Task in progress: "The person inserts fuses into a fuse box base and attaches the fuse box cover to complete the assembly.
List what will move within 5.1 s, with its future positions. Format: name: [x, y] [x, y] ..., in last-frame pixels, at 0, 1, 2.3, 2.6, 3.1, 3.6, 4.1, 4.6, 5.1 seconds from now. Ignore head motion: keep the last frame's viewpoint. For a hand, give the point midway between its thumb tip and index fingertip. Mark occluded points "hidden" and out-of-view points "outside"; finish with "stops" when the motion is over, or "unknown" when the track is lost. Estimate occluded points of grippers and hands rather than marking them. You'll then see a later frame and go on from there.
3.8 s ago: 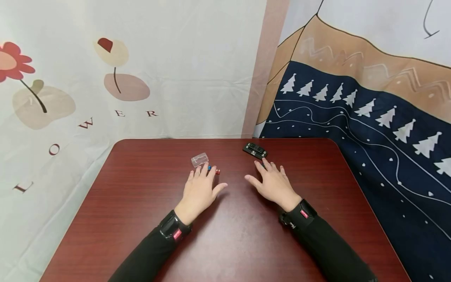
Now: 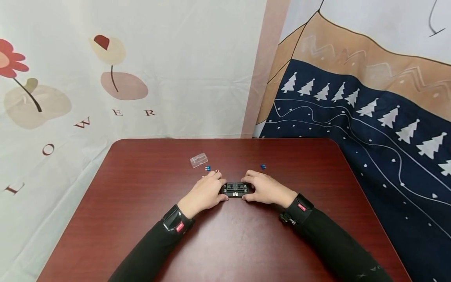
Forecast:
red blade fuse: hidden hidden hidden hidden hidden [213, 173] [228, 180] stops
left hand: [228, 193] [227, 191] [206, 180] [206, 181] [204, 181] [211, 176] [227, 181] stops

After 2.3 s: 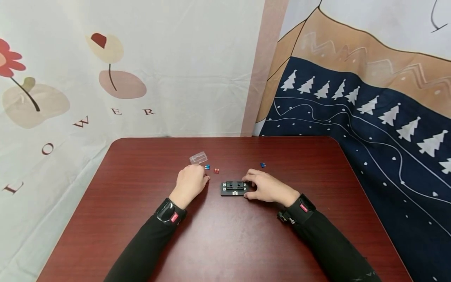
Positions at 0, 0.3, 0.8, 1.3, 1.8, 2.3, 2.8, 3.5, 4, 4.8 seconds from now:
red blade fuse: hidden hidden hidden [212, 172] [227, 179] [230, 179] [229, 182] [230, 182] [229, 182] hidden
left hand: [206, 179] [205, 180] [204, 180] [211, 175] [226, 180] [228, 180] [229, 181] stops

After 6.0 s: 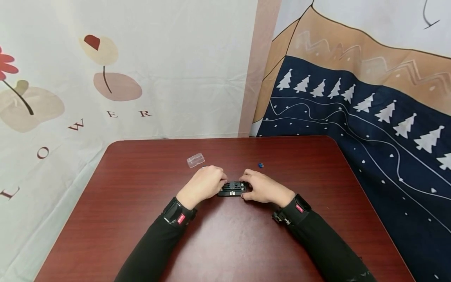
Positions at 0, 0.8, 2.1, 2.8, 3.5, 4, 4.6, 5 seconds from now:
red blade fuse: hidden [214, 172] [214, 172] [220, 173] [227, 184] stops
left hand: [226, 183] [212, 171] [213, 174] [219, 175] [226, 187] stops

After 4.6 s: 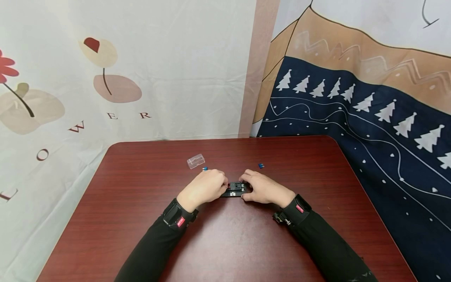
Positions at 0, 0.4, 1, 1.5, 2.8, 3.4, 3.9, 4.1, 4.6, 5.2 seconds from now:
left hand: [226, 190] [226, 189] [228, 189] [227, 190] [210, 168] [208, 171] [208, 172] [207, 171] [207, 170] [208, 173]

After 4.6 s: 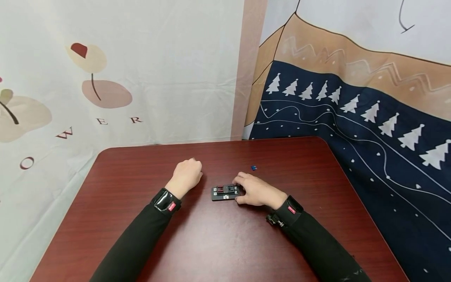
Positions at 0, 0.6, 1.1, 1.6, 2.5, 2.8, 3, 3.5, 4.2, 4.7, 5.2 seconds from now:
blue blade fuse: hidden hidden hidden hidden [206, 173] [209, 172] [213, 173] [225, 176] [232, 184] hidden hidden
left hand: [200, 173] [201, 177] [200, 177] [201, 180] [202, 175] [207, 173] [211, 173] [224, 178] [231, 185] stops

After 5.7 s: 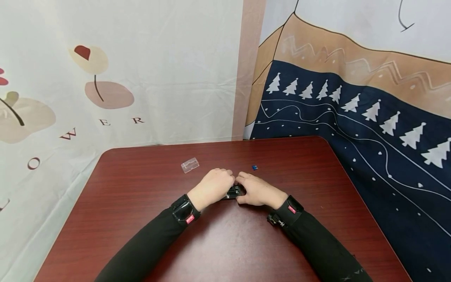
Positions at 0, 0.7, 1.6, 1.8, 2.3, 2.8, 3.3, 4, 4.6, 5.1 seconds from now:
left hand: [229, 186] [228, 187] [231, 186] [231, 186] [221, 181] [214, 188] [217, 195] stops
right hand: [238, 194] [238, 194] [237, 194] [237, 194] [237, 194] [236, 194] [236, 194] [237, 194] [241, 185] [256, 171]

